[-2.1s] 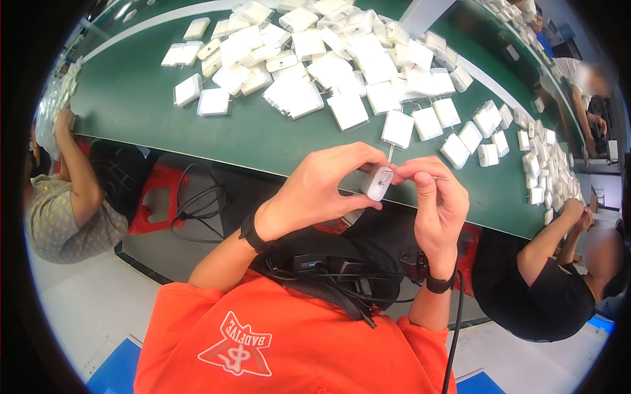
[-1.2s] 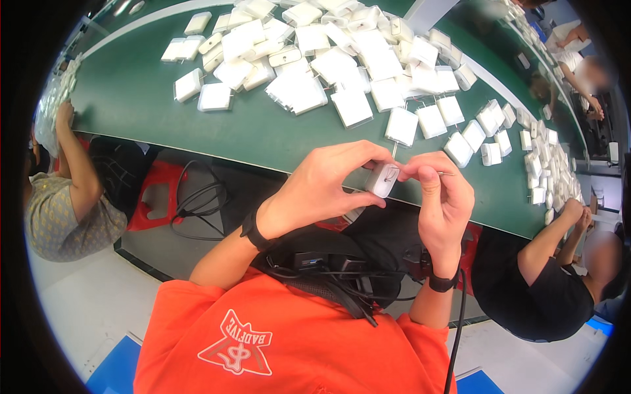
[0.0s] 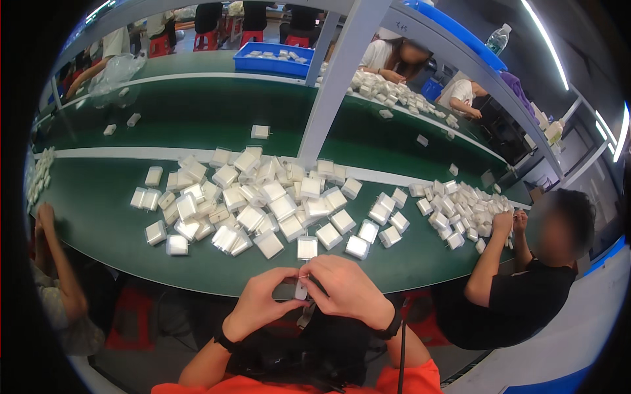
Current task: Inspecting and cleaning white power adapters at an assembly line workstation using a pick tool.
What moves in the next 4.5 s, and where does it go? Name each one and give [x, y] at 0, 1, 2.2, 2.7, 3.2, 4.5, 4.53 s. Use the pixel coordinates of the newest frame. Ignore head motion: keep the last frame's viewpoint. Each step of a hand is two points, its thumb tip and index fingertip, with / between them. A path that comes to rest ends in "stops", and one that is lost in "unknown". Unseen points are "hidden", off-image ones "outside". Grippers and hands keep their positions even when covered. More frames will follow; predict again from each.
thin metal pick tool: hidden hidden [333, 259] [327, 271] [326, 271] [339, 261] [341, 261]
right hand: [308, 282]/[307, 274] [311, 284]/[308, 277] [325, 263]/[320, 264] [324, 268]/[320, 268] [326, 268]/[319, 270] [335, 255]/[328, 261] [341, 255]/[334, 261]

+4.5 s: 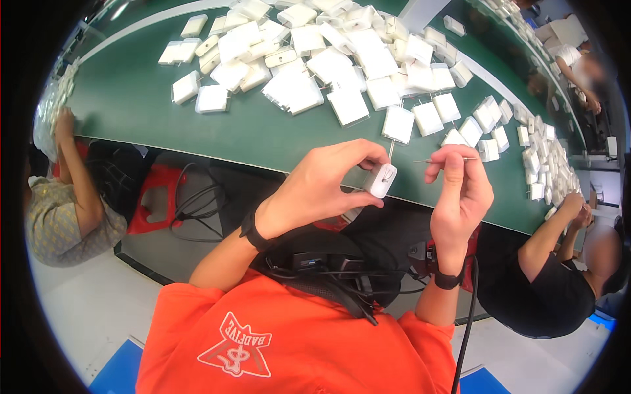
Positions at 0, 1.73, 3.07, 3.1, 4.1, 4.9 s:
white power adapter: [381, 179] outside [516, 35] stops
white power adapter: hidden hidden [392, 184] [394, 185] [396, 174] [382, 163]
left hand: [377, 199]/[384, 163] [375, 178]/[367, 111] [392, 193]/[410, 174] [392, 196]/[411, 177] [396, 190]/[411, 160] [380, 184]/[390, 148]
right hand: [449, 152]/[434, 156] [501, 31]/[480, 35] [406, 191]/[419, 181] [407, 192]/[421, 184] [406, 158]/[415, 159] [388, 167]/[395, 157]

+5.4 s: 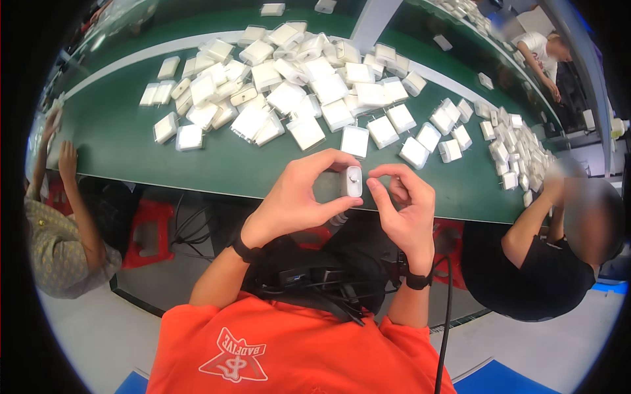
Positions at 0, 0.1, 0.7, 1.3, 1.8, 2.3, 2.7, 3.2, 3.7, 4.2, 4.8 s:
white power adapter: [352, 181] [349, 183] [346, 187] [348, 190] [346, 189] [348, 190] [346, 192] [342, 193] [347, 193] [343, 182] [293, 180]
left hand: [355, 203]/[357, 167] [350, 202]/[352, 167] [348, 204]/[352, 169] [352, 210]/[354, 172] [352, 209]/[356, 172] [353, 211]/[356, 173] [349, 212]/[352, 179] [345, 207]/[351, 183] [352, 211]/[354, 180] [352, 200]/[354, 162] [297, 201]/[306, 162]
right hand: [372, 183]/[376, 174] [367, 186]/[372, 175] [356, 186]/[361, 176] [358, 178]/[359, 175] [357, 186]/[361, 179] [361, 180]/[365, 178] [357, 186]/[362, 184] [342, 204]/[344, 190] [364, 192]/[369, 182] [439, 131]/[423, 132] [379, 370]/[371, 368]

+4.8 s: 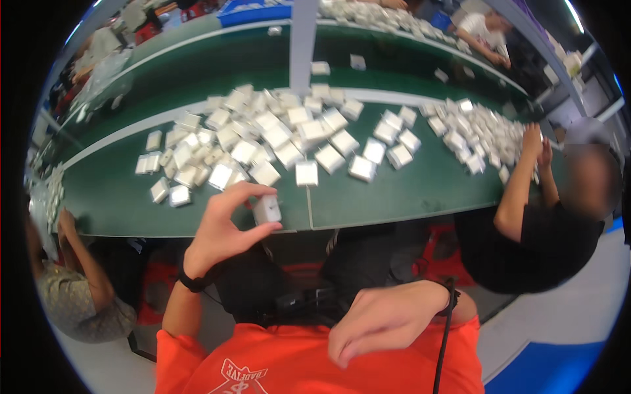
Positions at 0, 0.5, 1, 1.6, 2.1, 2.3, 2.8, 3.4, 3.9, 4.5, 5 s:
white power adapter: [266, 210] [260, 228] [254, 221] [281, 197] [271, 204] stops
white power adapter: [319, 68] [319, 68] [319, 68] [319, 68] [319, 68] [319, 68] [319, 68] [319, 68] [319, 68] [319, 68] [412, 75]
left hand: [273, 226]/[272, 193] [265, 245]/[267, 212] [262, 239]/[262, 206] [283, 210]/[285, 182] [273, 214]/[275, 192] [323, 300]/[332, 286] [348, 341]/[353, 337] [349, 348]/[358, 345] [340, 349]/[353, 344] [334, 337]/[346, 330] [187, 169]/[190, 164]
right hand: [353, 355]/[351, 358] [307, 374]/[304, 372] [362, 244]/[356, 243] [423, 107]/[413, 118] [393, 201]/[376, 212] [323, 290]/[319, 284] [249, 369]/[260, 360] [148, 310]/[144, 283] [347, 218]/[342, 214] [428, 120]/[432, 116] [404, 86]/[415, 77]

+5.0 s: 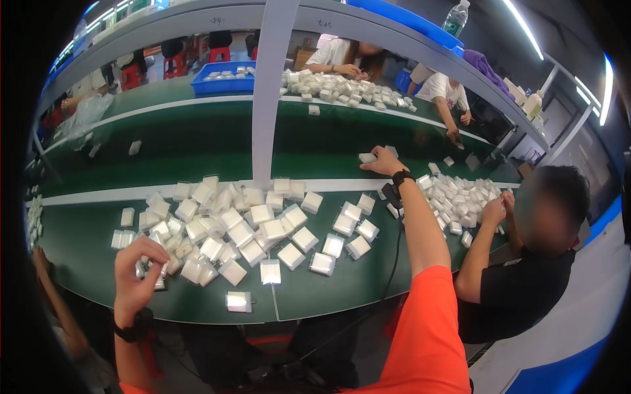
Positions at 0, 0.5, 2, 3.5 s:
white power adapter: [367, 157] [353, 168] [338, 299] [315, 282]
left hand: [160, 264]/[162, 262] [129, 197]/[130, 194] [145, 166]/[144, 145] [211, 311]/[217, 294]
right hand: [359, 167]/[371, 156] [348, 174]/[358, 171] [380, 254]/[384, 236] [320, 299]/[331, 276]

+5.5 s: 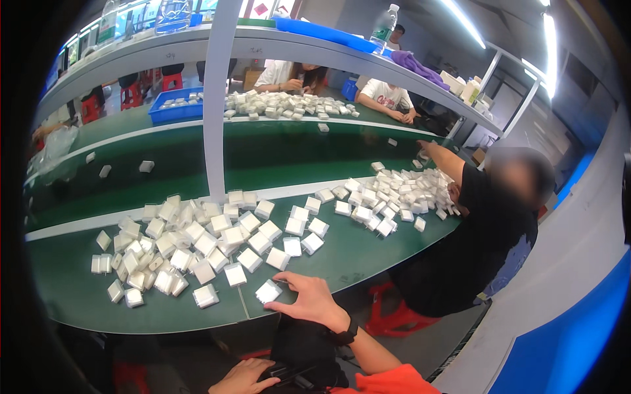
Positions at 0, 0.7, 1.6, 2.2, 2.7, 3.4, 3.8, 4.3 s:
white power adapter: [268, 292] [270, 293] [253, 301] [246, 303] [252, 309] [251, 303] stops
left hand: [280, 381]/[276, 364] [250, 336]/[245, 316] [251, 315]/[243, 300] [244, 311]/[240, 296] [256, 319]/[245, 300] [255, 317]/[244, 290] stops
right hand: [270, 306]/[277, 275] [264, 306]/[272, 282] [257, 305]/[257, 290] [259, 309]/[258, 300] [256, 298]/[256, 297] [262, 299]/[260, 292] [260, 297]/[256, 288] [259, 299]/[260, 293]

